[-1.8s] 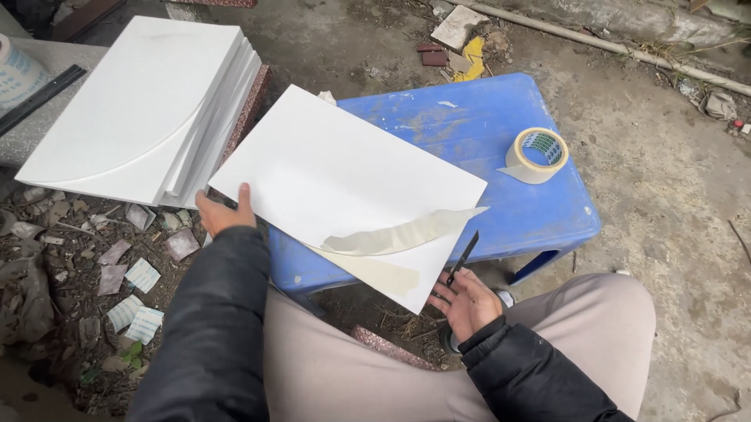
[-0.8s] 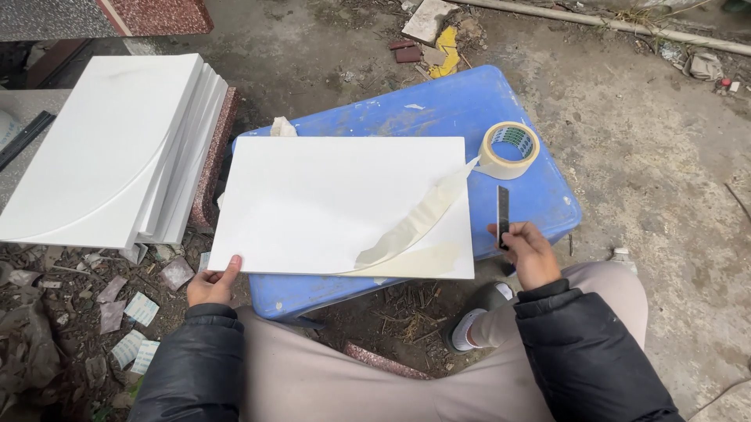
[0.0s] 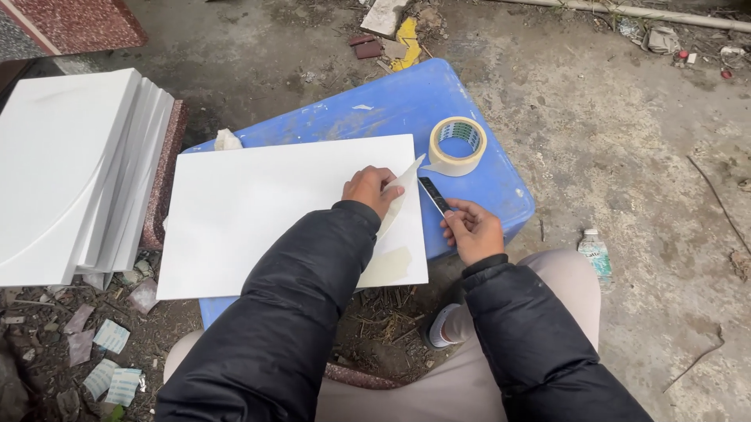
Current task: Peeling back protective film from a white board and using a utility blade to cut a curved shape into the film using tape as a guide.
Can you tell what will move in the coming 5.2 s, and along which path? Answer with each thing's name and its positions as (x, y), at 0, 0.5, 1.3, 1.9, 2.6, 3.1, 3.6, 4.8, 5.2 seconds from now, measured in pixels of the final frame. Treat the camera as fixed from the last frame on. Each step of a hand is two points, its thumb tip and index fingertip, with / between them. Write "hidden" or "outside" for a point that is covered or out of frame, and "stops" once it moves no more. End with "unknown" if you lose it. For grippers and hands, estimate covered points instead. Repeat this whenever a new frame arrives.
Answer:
utility blade: (437, 199) (418, 205) (413, 207) stops
left hand: (400, 190)/(394, 188) (396, 210)/(393, 195) (391, 198)/(391, 193) (394, 196)/(393, 191) (394, 197)/(392, 193) (393, 202)/(394, 194) (394, 197)/(394, 193) (387, 205)/(385, 203) (386, 203)/(385, 202)
right hand: (449, 213)/(448, 204) (432, 214)/(431, 209) (428, 209)/(429, 210) (410, 208)/(413, 199) (416, 210)/(415, 205) (417, 204)/(417, 199) (414, 211)/(421, 201) (415, 207)/(417, 203) (416, 210)/(421, 208)

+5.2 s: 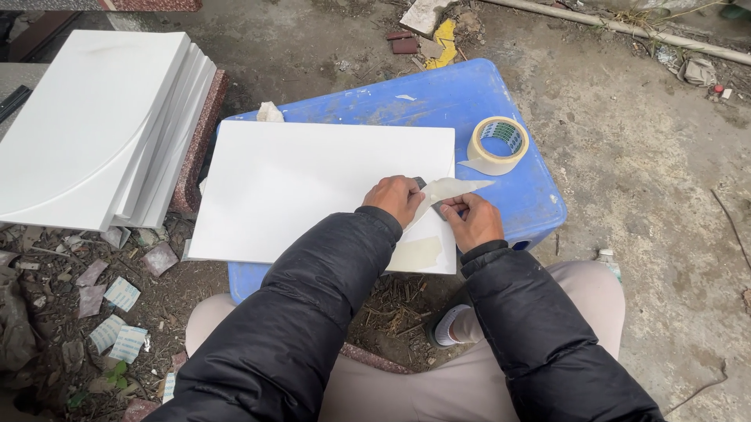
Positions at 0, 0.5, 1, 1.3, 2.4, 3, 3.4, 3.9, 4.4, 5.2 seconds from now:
utility blade: (435, 204) (433, 213) (430, 219) (432, 217) (422, 232) (417, 236) (413, 238) (412, 240) (418, 231) (411, 237)
curved strip of masking tape: (432, 195) (437, 194) (436, 195) (435, 193) (431, 196) (421, 203) (423, 204) (422, 208) stops
left hand: (418, 196)/(416, 195) (423, 192)/(421, 191) (423, 192)/(421, 191) (422, 191)/(420, 191) (426, 200)/(420, 191) (405, 217)/(401, 214) (404, 217)/(401, 214) (404, 215)/(403, 212) (400, 223)/(398, 216) (399, 223)/(397, 220)
right hand: (444, 207)/(448, 206) (442, 214)/(443, 213) (438, 222)/(441, 223) (437, 217)/(439, 210) (434, 238)/(435, 231) (428, 243)/(428, 239) (421, 241)/(422, 238) (418, 244)/(421, 242) (428, 233)/(429, 231) (416, 234)/(419, 234)

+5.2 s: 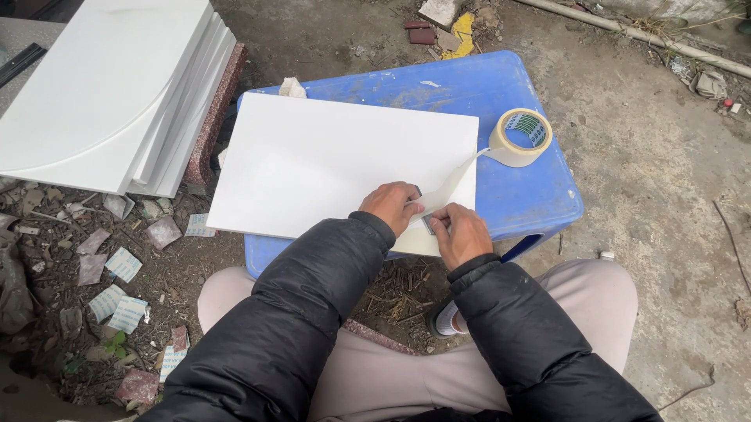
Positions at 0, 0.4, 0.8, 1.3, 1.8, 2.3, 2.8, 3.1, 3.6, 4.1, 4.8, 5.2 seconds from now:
utility blade: (428, 222) (424, 223) (430, 227) (424, 224) (418, 234) (415, 237) (414, 243) (416, 240) (402, 246) (407, 242) (420, 239) (412, 241)
left hand: (419, 207)/(416, 204) (421, 208)/(418, 205) (421, 209)/(418, 206) (411, 220)/(406, 196) (403, 213)/(399, 214) (404, 214)/(401, 215) (404, 212)/(401, 212) (393, 222)/(399, 207) (391, 224)/(395, 203) (387, 223)/(381, 214) (393, 224)/(388, 206) (396, 218)/(392, 211)
right hand: (434, 219)/(436, 219) (432, 226)/(434, 226) (439, 230)/(441, 231) (432, 225)/(434, 225) (429, 237)/(430, 237) (426, 241)/(428, 240) (426, 253)/(427, 243) (427, 249)/(427, 238) (409, 256)/(410, 247) (408, 258)/(417, 238) (424, 253)/(427, 240) (418, 258)/(421, 244)

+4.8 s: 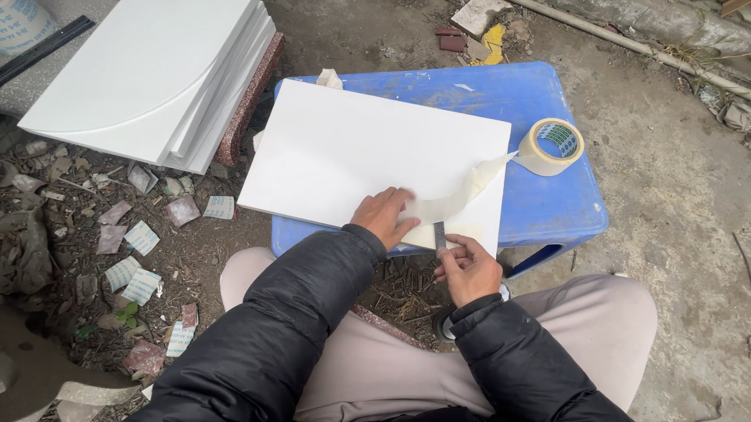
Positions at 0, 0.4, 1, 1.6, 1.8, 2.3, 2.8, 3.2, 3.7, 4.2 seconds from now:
utility blade: (440, 237) (433, 238) (426, 242) (425, 241) (422, 243) (411, 246) (433, 239) (428, 240) (416, 241) (421, 240)
left hand: (415, 220)/(411, 202) (417, 215)/(413, 208) (417, 213)/(413, 211) (417, 213)/(413, 212) (417, 212)/(413, 212) (418, 213)/(413, 211) (403, 219)/(396, 215) (401, 215)/(397, 213) (401, 220)/(398, 220) (401, 218)/(398, 219)
right hand: (443, 251)/(447, 238) (437, 255)/(440, 242) (428, 261)/(434, 243) (428, 257)/(432, 237) (427, 263)/(429, 243) (415, 264)/(417, 244) (438, 253)/(443, 235) (433, 254)/(436, 235) (425, 254)/(425, 236) (431, 250)/(432, 234)

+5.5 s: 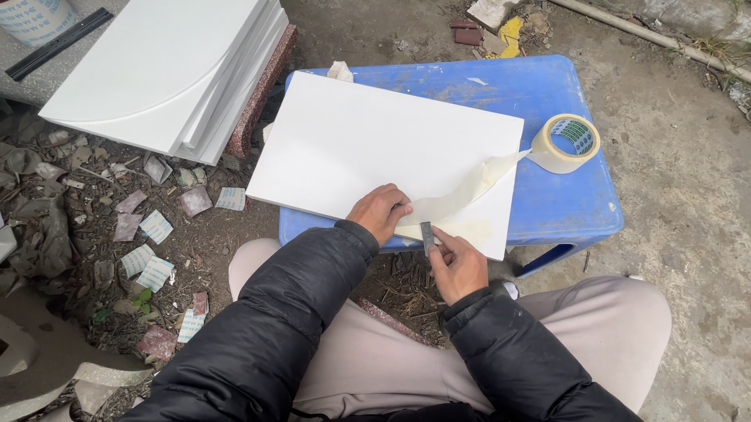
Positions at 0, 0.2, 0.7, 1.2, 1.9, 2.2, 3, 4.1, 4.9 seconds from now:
left hand: (410, 207)/(405, 210) (411, 206)/(407, 208) (411, 207)/(408, 208) (410, 206)/(407, 207) (412, 223)/(419, 196) (412, 226)/(413, 197) (412, 214)/(412, 190) (420, 220)/(422, 190) (417, 202)/(420, 195)

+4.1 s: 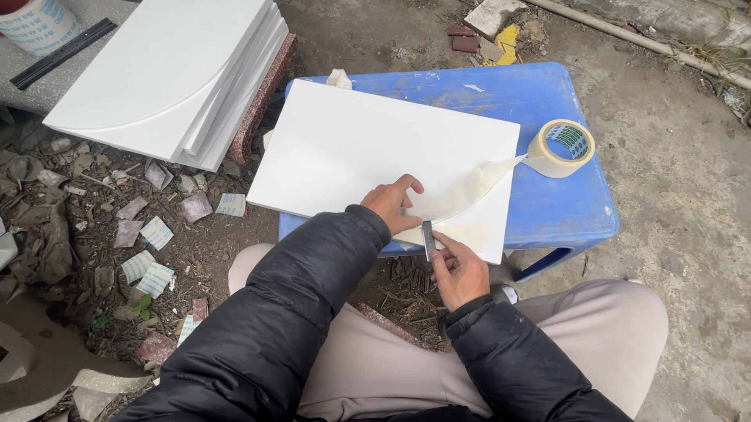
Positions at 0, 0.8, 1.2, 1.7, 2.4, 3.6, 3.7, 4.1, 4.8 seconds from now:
utility blade: (428, 237) (423, 239) (419, 241) (416, 242) (410, 244) (403, 245) stops
left hand: (416, 224)/(418, 194) (413, 207)/(416, 199) (409, 212)/(416, 198) (396, 217)/(393, 215) (398, 214)/(395, 214) (400, 214)/(397, 215) (400, 213)/(397, 214) (397, 214)/(394, 214) (390, 211)/(390, 210)
right hand: (436, 253)/(436, 233) (431, 252)/(431, 233) (426, 254)/(427, 233) (422, 255)/(423, 235) (416, 256)/(417, 235) (408, 259)/(411, 247) stops

